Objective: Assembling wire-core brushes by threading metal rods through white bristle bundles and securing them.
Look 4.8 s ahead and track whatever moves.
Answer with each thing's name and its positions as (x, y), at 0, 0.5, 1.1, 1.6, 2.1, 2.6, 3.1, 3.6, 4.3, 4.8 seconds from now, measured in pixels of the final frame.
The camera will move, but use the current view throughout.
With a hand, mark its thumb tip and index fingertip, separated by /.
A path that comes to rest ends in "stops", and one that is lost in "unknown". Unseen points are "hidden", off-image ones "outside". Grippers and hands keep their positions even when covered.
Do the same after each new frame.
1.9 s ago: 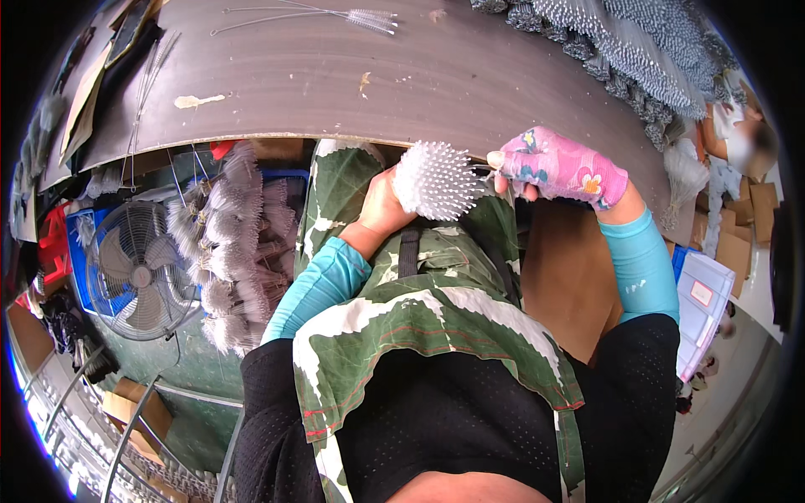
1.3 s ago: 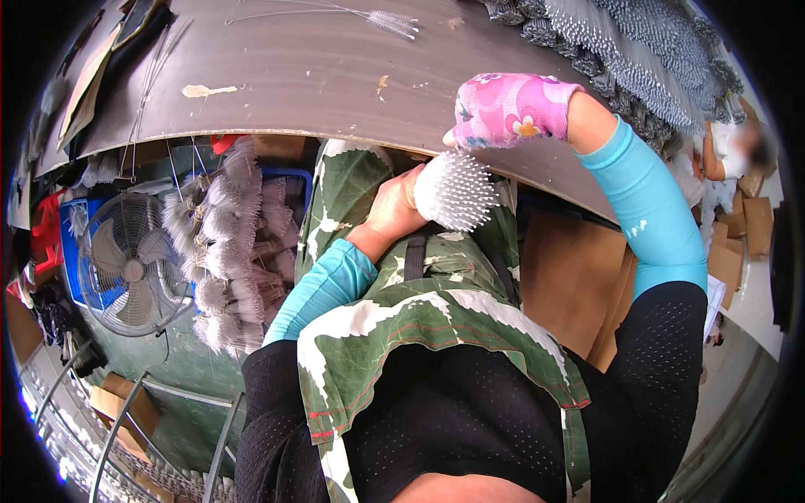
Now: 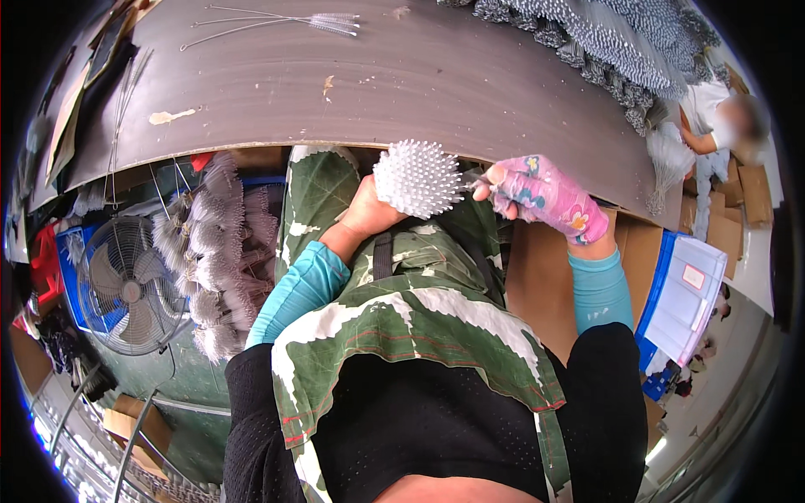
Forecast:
bundle of white wire brushes: (418, 180) (414, 179) (405, 174) (420, 165) (417, 163) (413, 163) (375, 190) stops
blue-handled scissors: (478, 184) (475, 180) (471, 173) (502, 156) (495, 160) (640, 134) (411, 22) (377, 46) (375, 77) (404, 99)
single wire brush: hidden hidden hidden hidden hidden (447, 57) (312, 85) (321, 82) (325, 98) (347, 113)
left hand: (422, 196)/(425, 177) (422, 204)/(431, 176) (414, 224)/(427, 179) (433, 207)/(417, 182) (434, 212)/(430, 185) (393, 208)/(374, 163) (237, 178)/(257, 208) (64, 197)/(54, 190) (65, 161)/(66, 157) (58, 128)/(57, 128)
right hand: (492, 168)/(485, 195) (485, 177)/(486, 203) (456, 189)/(452, 175) (479, 165)/(474, 153) (476, 157)/(477, 152) (647, 86)/(626, 103) (378, 22)/(372, 14) (331, 58)/(338, 56) (328, 79)/(340, 80) (354, 88)/(362, 89)

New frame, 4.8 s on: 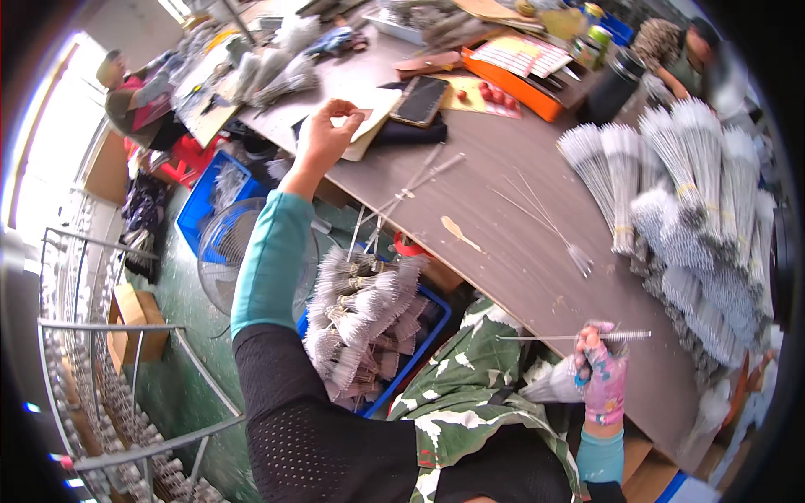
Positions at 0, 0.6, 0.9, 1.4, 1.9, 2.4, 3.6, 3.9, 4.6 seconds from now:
blue-handled scissors: (606, 348) (624, 335) (615, 338) (608, 336) (601, 335) (599, 335) (591, 338) (591, 343) (579, 342)
single wire brush: (579, 337) (597, 331) (590, 338) (586, 336) (583, 335) (581, 338) (569, 341) (568, 348) (565, 335)
small red-and-white sticker label: (364, 114) (538, 365) (534, 371) (533, 374) (530, 383) (531, 386) (524, 393) (523, 398) (510, 389)
left hand: (365, 119)/(359, 115) (535, 365)/(540, 356) (533, 377)/(536, 370) (532, 379)/(535, 374) (529, 389)/(533, 381) (520, 377)/(530, 377) (522, 385)/(526, 388) (522, 390)/(525, 393) (510, 390)/(509, 390)
right hand: (592, 330)/(590, 327) (614, 317)/(609, 323) (603, 323)/(595, 328) (596, 324)/(589, 326) (589, 327)/(583, 324) (588, 327)/(582, 329) (578, 332)/(572, 328) (578, 335)/(572, 332) (572, 334)/(566, 337)

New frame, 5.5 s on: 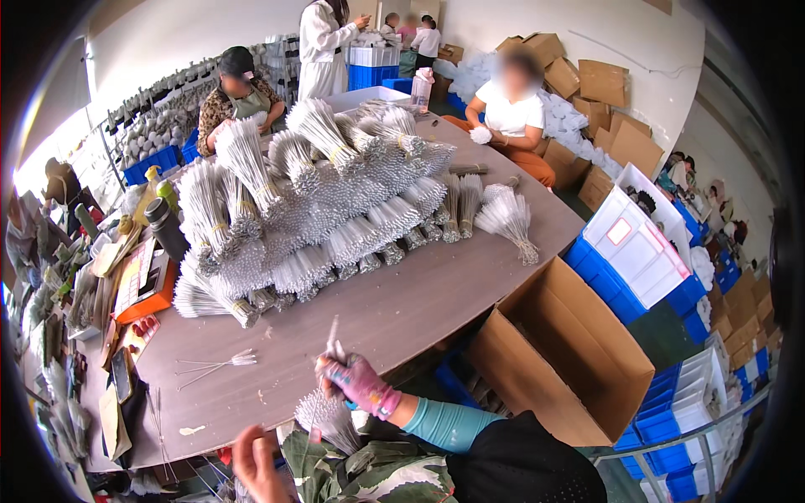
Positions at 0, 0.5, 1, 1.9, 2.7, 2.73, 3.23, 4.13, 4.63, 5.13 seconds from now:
blue-handled scissors: (340, 362) (361, 359) (360, 363) (362, 364) (352, 364) (344, 367) (326, 379) (382, 348) (376, 346) (374, 345)
single wire brush: (323, 371) (345, 357) (341, 361) (344, 361) (322, 366) (317, 369) (320, 377) (221, 357) (214, 358) (215, 357)
small red-and-white sticker label: (316, 435) (304, 362) (303, 378) (312, 386) hidden hidden hidden hidden hidden hidden
right hand: (321, 364)/(320, 372) (355, 337)/(351, 340) (350, 343)/(344, 347) (352, 344)/(346, 348) (340, 348)/(331, 349) (338, 350)/(329, 351) (316, 388)/(305, 378) (367, 350)/(361, 351) (362, 350)/(357, 351) (361, 351)/(353, 349)

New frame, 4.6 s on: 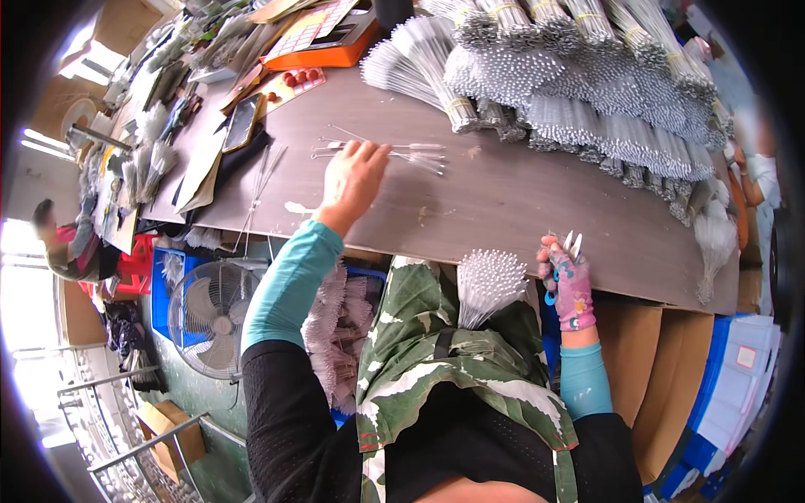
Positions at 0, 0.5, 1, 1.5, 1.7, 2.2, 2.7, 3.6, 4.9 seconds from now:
blue-handled scissors: (569, 253) (569, 250) (545, 282) (513, 314) hidden hidden hidden hidden hidden
left hand: (385, 162)/(390, 148) (373, 160)/(375, 144) (483, 330)/(459, 285) (489, 297)/(489, 277) (482, 294)/(491, 275) (485, 298)/(490, 278) (484, 297)/(488, 286) (485, 298)/(487, 288) (488, 296)/(486, 269)
right hand: (554, 245)/(547, 241) (554, 246)/(545, 236) (526, 286)/(523, 268) (504, 318)/(504, 295) (522, 318)/(514, 299) (514, 293)/(522, 296) (499, 285)/(522, 281) (504, 296)/(525, 306) (499, 292)/(519, 307)

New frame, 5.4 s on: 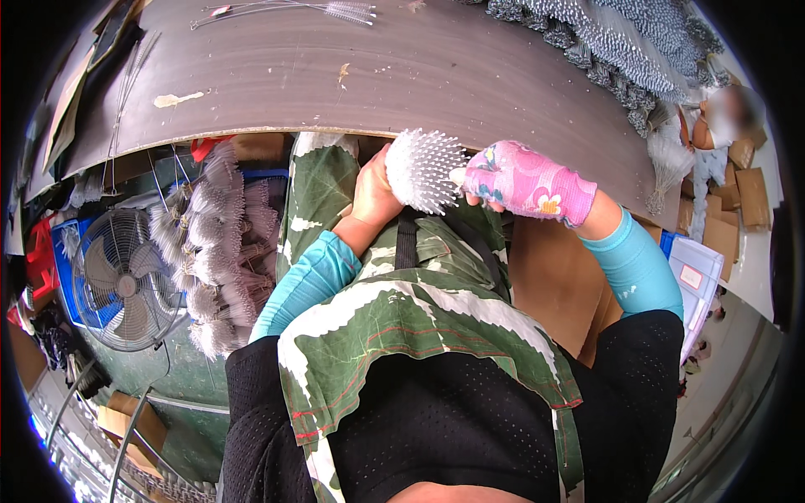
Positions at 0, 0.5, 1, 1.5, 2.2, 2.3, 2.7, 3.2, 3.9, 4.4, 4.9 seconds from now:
bundle of white wire brushes: (424, 171) (427, 171) (430, 167) (416, 169) (406, 173) (405, 173) (407, 173) (407, 173) (412, 173) stops
blue-handled scissors: hidden hidden (494, 167) (491, 163) (488, 158) (486, 155) (487, 173) (473, 175) stops
left hand: (420, 178)/(413, 151) (421, 176)/(413, 151) (434, 213)/(446, 170) (425, 191)/(425, 162) (415, 184)/(426, 159) (413, 183)/(423, 159) (408, 183)/(416, 160) (408, 182)/(414, 170) (409, 179)/(414, 164) stops
right hand: (455, 177)/(481, 201) (471, 169)/(487, 198) (472, 209)/(476, 121) (425, 205)/(451, 127) (477, 164)/(466, 151) (482, 157)/(465, 155) (494, 148)/(465, 177) (478, 165)/(473, 186) (470, 167)/(477, 192) (473, 162)/(489, 167) (476, 164)/(492, 170)

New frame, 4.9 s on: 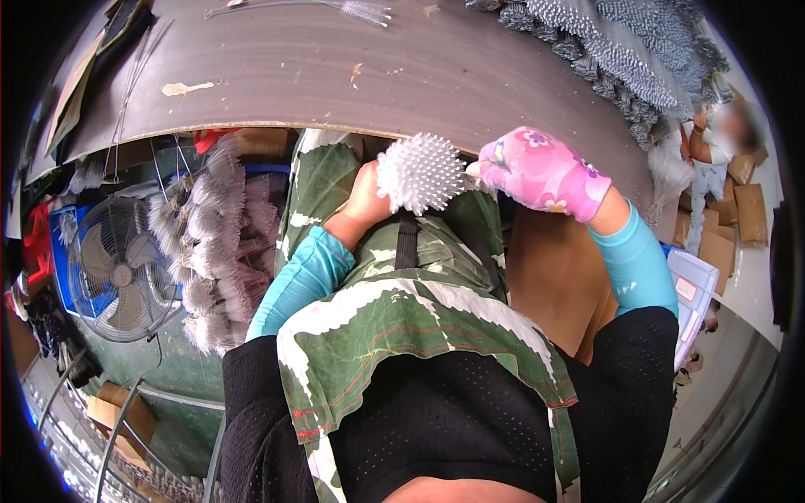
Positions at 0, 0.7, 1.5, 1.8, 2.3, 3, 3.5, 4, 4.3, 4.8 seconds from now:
bundle of white wire brushes: (420, 174) (413, 175) (419, 173) (419, 173) (418, 159) (424, 161) (442, 164) (449, 170) stops
blue-handled scissors: (470, 180) (473, 171) (470, 194) (466, 193) (493, 142) (528, 100) (579, 154) (551, 126) (563, 130) (578, 138)
left hand: (413, 183)/(418, 167) (412, 180)/(419, 159) (411, 184)/(416, 171) (414, 187)/(420, 172) (437, 195)/(452, 157) (441, 194)/(439, 158) (462, 194)/(463, 167) (463, 200)/(465, 173) (464, 199)/(465, 171) (460, 192)/(464, 174)
right hand: (479, 170)/(494, 177) (478, 164)/(483, 193) (475, 188)/(480, 215) (472, 190)/(478, 212) (477, 183)/(466, 124) (492, 103)/(501, 92) (557, 161)/(552, 131) (533, 125)/(533, 113) (520, 129)/(529, 112) (530, 138)/(538, 126)

